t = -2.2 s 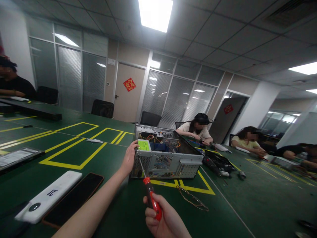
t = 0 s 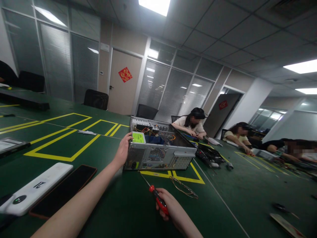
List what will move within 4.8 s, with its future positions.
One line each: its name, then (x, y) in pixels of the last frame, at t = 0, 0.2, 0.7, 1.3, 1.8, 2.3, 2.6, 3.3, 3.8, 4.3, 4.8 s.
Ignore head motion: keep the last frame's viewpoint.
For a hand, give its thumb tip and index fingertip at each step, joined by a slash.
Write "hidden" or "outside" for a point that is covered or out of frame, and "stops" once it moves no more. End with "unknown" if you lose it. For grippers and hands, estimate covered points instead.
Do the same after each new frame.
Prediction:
red and black screwdriver: (156, 194) (156, 194) (156, 193) (154, 194) (150, 196) stops
right hand: (151, 191)/(150, 190) (154, 192)/(151, 190) (154, 191)/(152, 189) (148, 192)/(154, 195) (151, 193)/(147, 198) (148, 195)/(143, 198) (147, 196)/(149, 200) (146, 196)/(149, 197) (148, 195)/(143, 196) (144, 201)/(146, 203) (144, 196)/(144, 202)

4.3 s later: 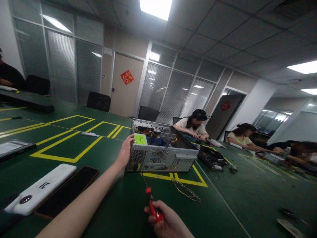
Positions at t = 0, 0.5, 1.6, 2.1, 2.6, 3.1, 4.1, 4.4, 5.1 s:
right hand: (145, 203)/(148, 206) (146, 199)/(146, 205) (146, 202)/(144, 207) (143, 202)/(142, 209) (143, 202)/(147, 207) (146, 202)/(145, 206) (148, 197)/(151, 202) (149, 195)/(152, 202) (154, 198)/(146, 202)

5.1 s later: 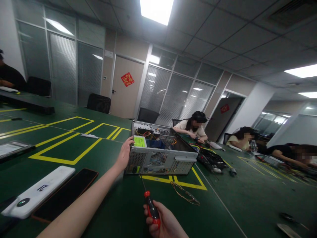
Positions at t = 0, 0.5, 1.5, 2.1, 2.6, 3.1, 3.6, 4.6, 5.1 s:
red and black screwdriver: (149, 202) (149, 203) (147, 202) (169, 170) (163, 181) (164, 180) (164, 180) (164, 178) (160, 180)
right hand: (153, 200)/(145, 205) (150, 202)/(145, 208) (142, 200)/(146, 206) (169, 179)/(169, 170) (163, 190)/(160, 177) (164, 189)/(159, 179) (163, 187)/(160, 179) (169, 185)/(162, 180) (161, 189)/(159, 179)

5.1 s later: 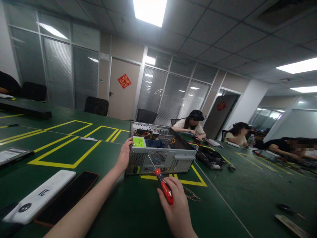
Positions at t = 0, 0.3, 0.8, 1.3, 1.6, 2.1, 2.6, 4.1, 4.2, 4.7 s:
right hand: (161, 187)/(160, 178) (165, 188)/(162, 176) (164, 191)/(160, 177) (161, 193)/(157, 177) (164, 189)/(163, 172) stops

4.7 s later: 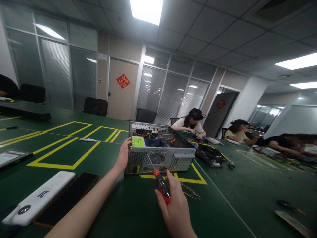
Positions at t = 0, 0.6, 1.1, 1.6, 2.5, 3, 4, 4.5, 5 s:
red and black screwdriver: (159, 178) (159, 179) (160, 179) (160, 181) (154, 185) (153, 185) (157, 184) stops
right hand: (158, 186)/(160, 171) (159, 187)/(160, 171) (162, 191)/(155, 181) (156, 178)/(159, 190) (149, 185)/(149, 192) (149, 189)/(149, 195) (154, 182)/(153, 186) stops

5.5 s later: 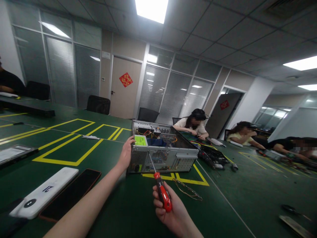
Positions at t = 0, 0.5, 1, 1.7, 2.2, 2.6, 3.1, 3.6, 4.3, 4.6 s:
red and black screwdriver: (159, 183) (159, 183) (159, 183) (155, 184) (151, 184) (151, 184) (154, 181) (153, 183) (157, 181) (160, 179)
right hand: (155, 179)/(155, 187) (155, 181)/(159, 189) (154, 180)/(157, 190) (157, 190)/(153, 191) (154, 188)/(144, 187) (157, 197)/(147, 188) (158, 193)/(147, 189) (157, 193)/(148, 186) (154, 190)/(153, 175) (158, 186)/(157, 176)

